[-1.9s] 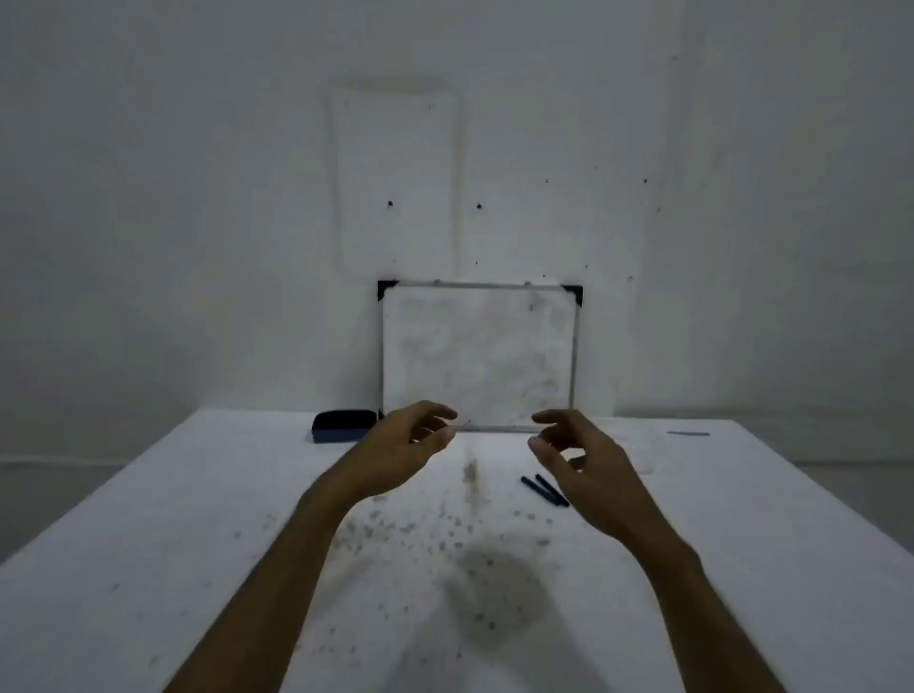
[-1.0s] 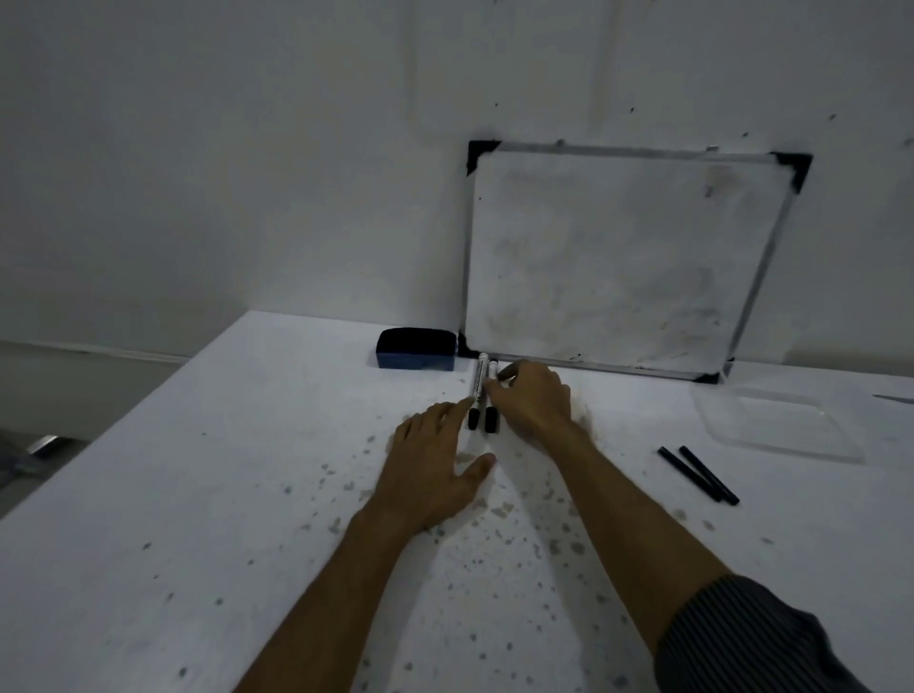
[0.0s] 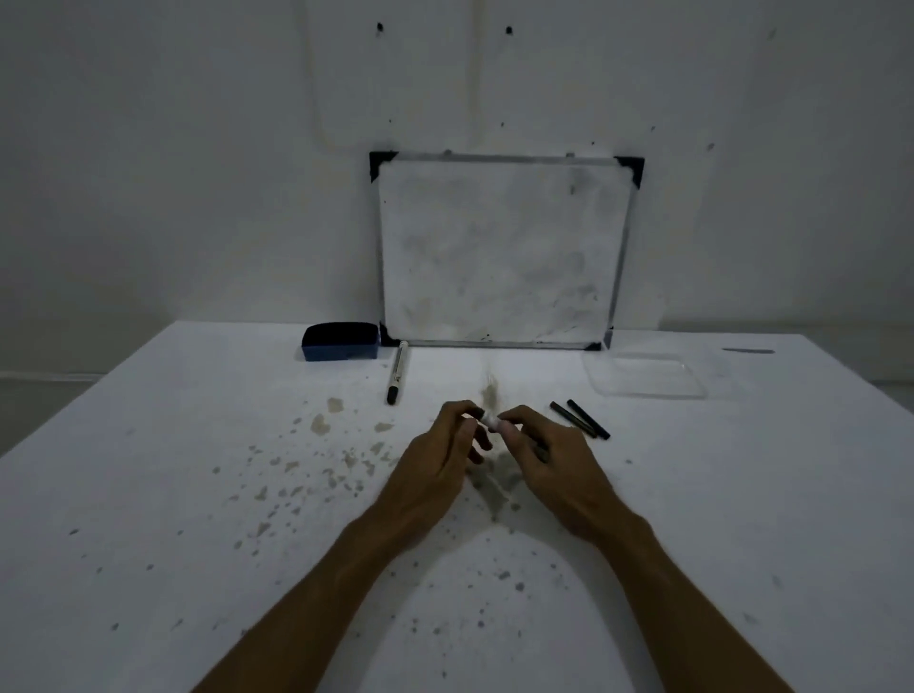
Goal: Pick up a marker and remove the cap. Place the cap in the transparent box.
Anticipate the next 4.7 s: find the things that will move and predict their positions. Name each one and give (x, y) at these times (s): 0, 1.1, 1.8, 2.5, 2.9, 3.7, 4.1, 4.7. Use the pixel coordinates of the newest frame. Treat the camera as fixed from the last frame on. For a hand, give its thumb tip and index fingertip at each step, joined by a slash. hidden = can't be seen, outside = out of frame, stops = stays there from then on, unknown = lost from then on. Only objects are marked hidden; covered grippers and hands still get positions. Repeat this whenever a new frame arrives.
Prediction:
white marker with black cap: (508, 432) (492, 449) (506, 428) (540, 399) (534, 402) (539, 424) (512, 448) (566, 463)
black ink cartridge: hidden hidden hidden hidden (479, 441) (459, 411) (464, 421) (581, 451)
left hand: (470, 418)/(485, 412) (463, 417)/(463, 458) (469, 413)/(468, 400) (465, 399)/(509, 404) (489, 403)/(524, 409) (453, 422)/(455, 410) (454, 422)/(459, 421) (580, 433)/(588, 437)
right hand: (502, 422)/(494, 431) (482, 438)/(482, 446) (494, 427)/(495, 406) (544, 382)/(527, 402) (522, 397)/(517, 403) (532, 426)/(546, 421) (517, 449)/(526, 437) (605, 463)/(600, 452)

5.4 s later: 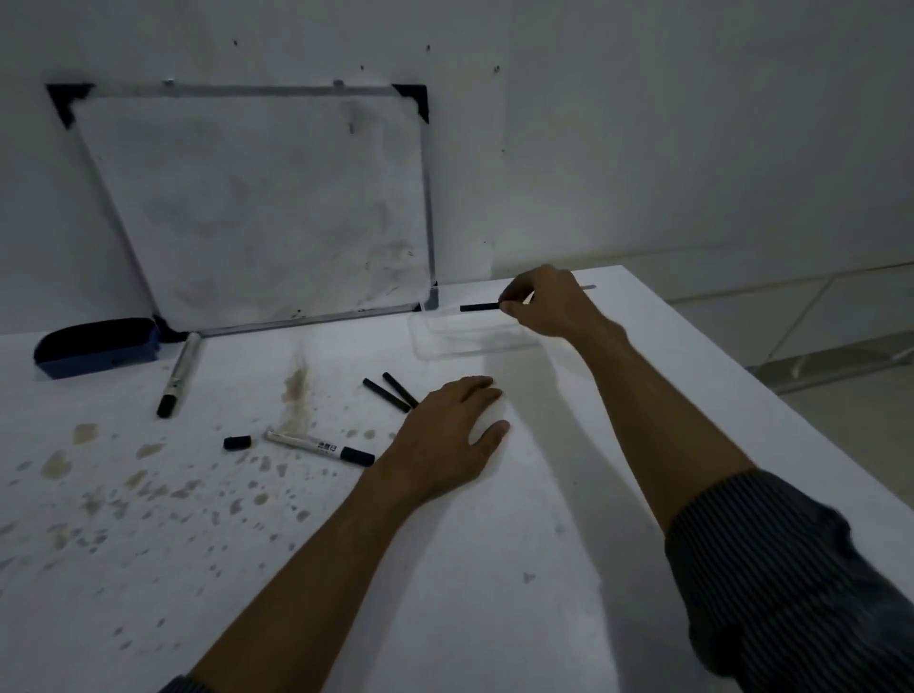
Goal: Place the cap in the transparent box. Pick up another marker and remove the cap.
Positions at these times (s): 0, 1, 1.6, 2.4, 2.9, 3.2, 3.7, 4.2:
white marker with black cap: (320, 447) (320, 447) (277, 435) (227, 469) (255, 452) (266, 451) (225, 427) (222, 422)
black ink cartridge: (486, 306) (462, 330) stops
black ink cartridge: (387, 396) (387, 396) (387, 396) (387, 396) (392, 392) (392, 392) (337, 369) (339, 363)
left hand: (502, 419)/(494, 384) (361, 388)/(372, 382) (240, 426)/(232, 397) (248, 402)/(283, 415) (292, 425)/(311, 451) (300, 426)/(314, 444) (248, 400)/(286, 407) (259, 408)/(273, 375)
right hand: (506, 303)/(504, 301) (438, 419)/(433, 404) (301, 429)/(313, 426) (313, 423)/(314, 423) (382, 405)/(395, 385) (390, 404)/(394, 389) (337, 377)/(330, 371) (341, 362)/(327, 372)

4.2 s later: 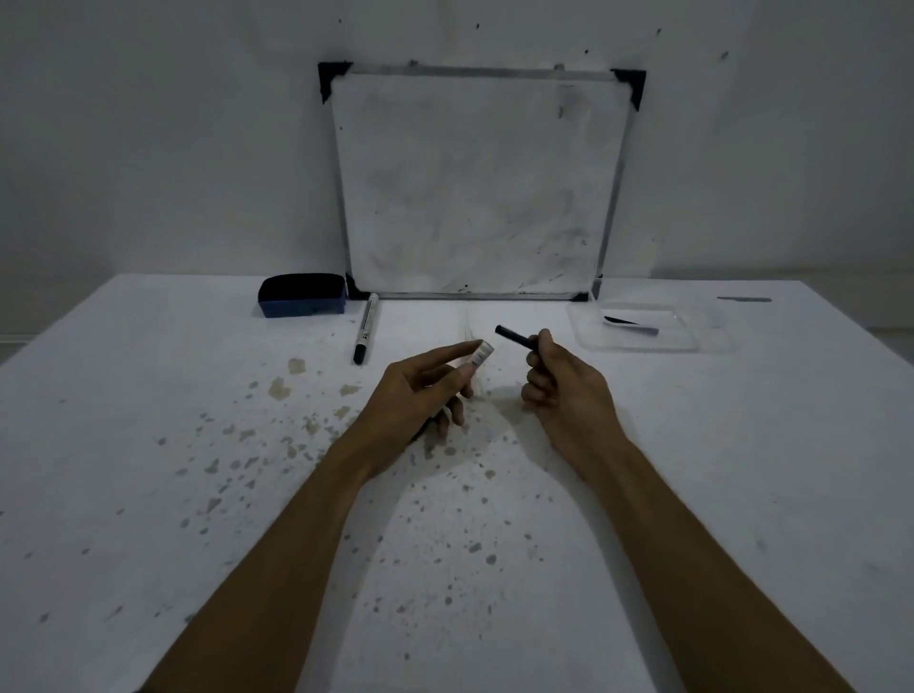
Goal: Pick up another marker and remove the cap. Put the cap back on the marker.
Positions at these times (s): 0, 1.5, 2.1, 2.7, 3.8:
white marker with black cap: (460, 372) (402, 351) (384, 386) (477, 393) (460, 388)
black marker end plug: (425, 398) (425, 398) (436, 383) (524, 361) (490, 366)
left hand: (471, 366)/(481, 339) (421, 332)/(432, 316) (399, 371)/(411, 357) (487, 378)/(500, 361) (461, 376)/(483, 374)
right hand: (539, 336)/(522, 344) (475, 396)/(463, 375) (431, 385)/(425, 377) (534, 354)/(516, 350) (502, 368)/(489, 357)

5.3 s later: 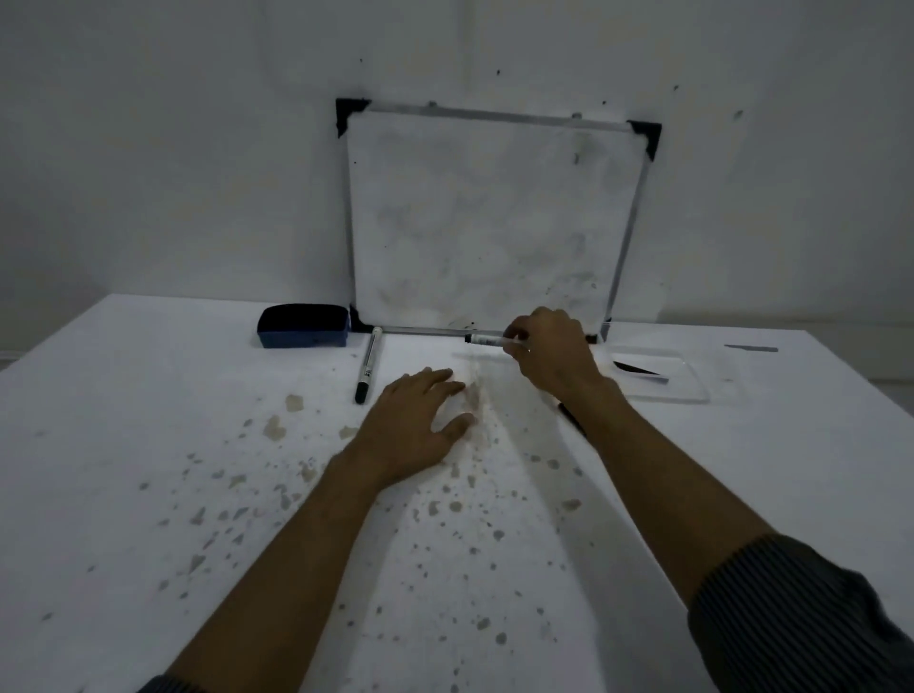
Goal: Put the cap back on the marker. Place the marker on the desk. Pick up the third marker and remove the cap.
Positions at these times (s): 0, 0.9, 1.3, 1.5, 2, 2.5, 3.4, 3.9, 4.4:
white marker with black cap: (506, 342) (503, 376) (503, 376) (503, 376) (503, 376) (502, 381) (496, 360) stops
white marker with black cap: (368, 364) (368, 364) (369, 362) (377, 378) (515, 446) (534, 409) (493, 433) (489, 458) (505, 450)
black marker end plug: (470, 339) (457, 374) (457, 374) (457, 374) (457, 374) (459, 378) (451, 359) stops
left hand: (471, 412)/(459, 377) (450, 395)/(446, 377) (367, 373)/(351, 372) (371, 381)/(375, 395) (468, 445)/(481, 447) (473, 380)/(474, 360) (464, 394)/(480, 414) (450, 411)/(440, 470) (395, 392)/(401, 449)
right hand: (508, 338)/(510, 330) (486, 431)/(489, 409) (482, 440)/(483, 421) (479, 437)/(484, 415) (510, 402)/(493, 399) (537, 397)/(520, 396) (503, 417)/(489, 445) (472, 443)/(472, 434) (480, 436)/(486, 431)

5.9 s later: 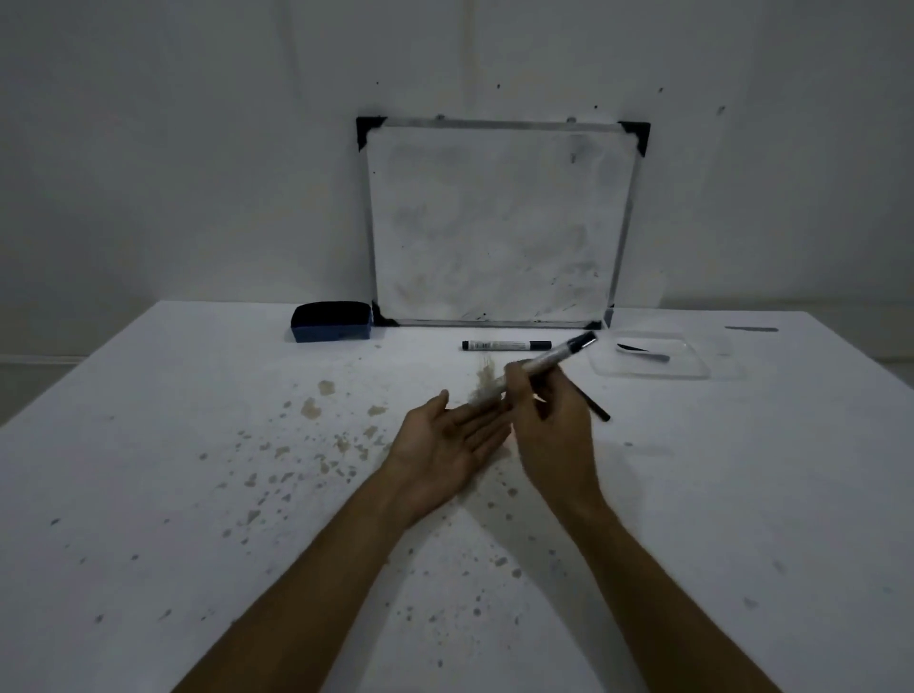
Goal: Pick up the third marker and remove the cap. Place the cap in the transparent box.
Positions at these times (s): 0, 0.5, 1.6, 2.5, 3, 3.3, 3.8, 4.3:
white marker with black cap: (536, 367) (484, 401) (528, 382) (497, 412) (497, 412) (497, 412) (497, 412) (528, 439)
black ink cartridge: hidden hidden (480, 407) (643, 406) (665, 336) (639, 345) stops
left hand: (453, 393)/(507, 408) (452, 393)/(494, 394) (468, 409)/(482, 406) (602, 425)/(573, 398) (617, 451)/(570, 420) (618, 447)/(569, 417) (603, 417)/(580, 408) (539, 376)/(564, 385)
right hand: (510, 374)/(502, 382) (465, 405)/(468, 403) (525, 397)/(534, 378) (673, 417)/(669, 410) (690, 338)/(679, 336) (668, 349)/(667, 347) (657, 347)/(648, 344) (539, 455)/(550, 446)

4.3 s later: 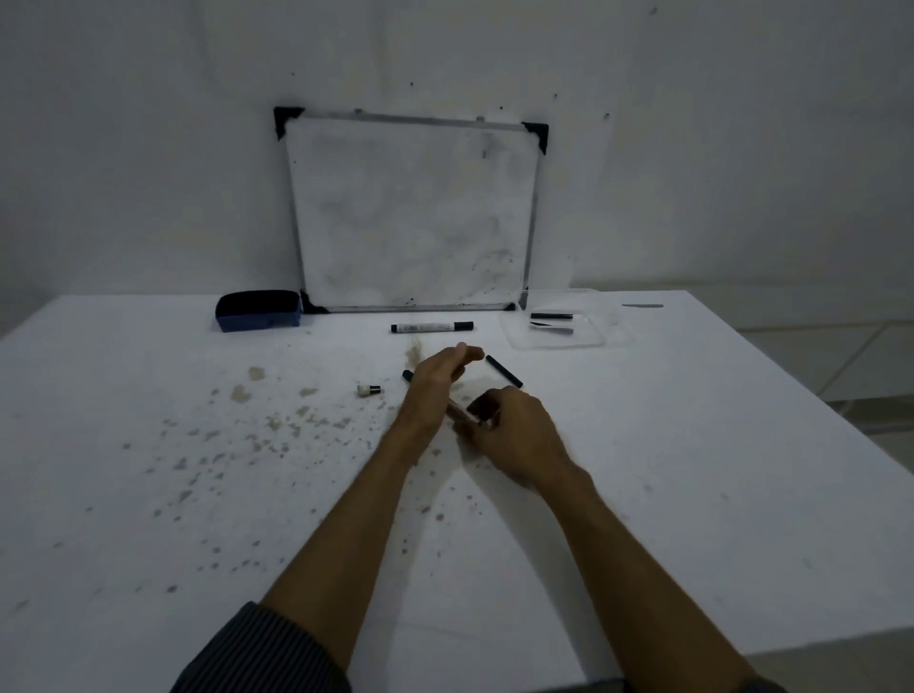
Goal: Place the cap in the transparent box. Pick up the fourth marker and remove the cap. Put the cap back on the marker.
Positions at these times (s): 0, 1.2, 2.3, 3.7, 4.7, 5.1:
white marker with black cap: (451, 407) (427, 391) (407, 380) (338, 361) (390, 389) (384, 385)
black and white marker end plug: (370, 390) (370, 390) (370, 390) (370, 390) (444, 363) (426, 361)
black ink cartridge: (504, 372) (502, 370) (465, 352) hidden hidden hidden
left hand: (456, 349)/(480, 356) (428, 386)/(437, 380) (412, 362)/(424, 344) (344, 350)/(342, 338) (403, 380)/(399, 363) (394, 375)/(395, 360)
right hand: (459, 418)/(469, 411) (507, 375)/(515, 371) (482, 344)/(479, 337) (401, 383)/(398, 365) (451, 355)/(448, 350) (433, 352)/(431, 349)

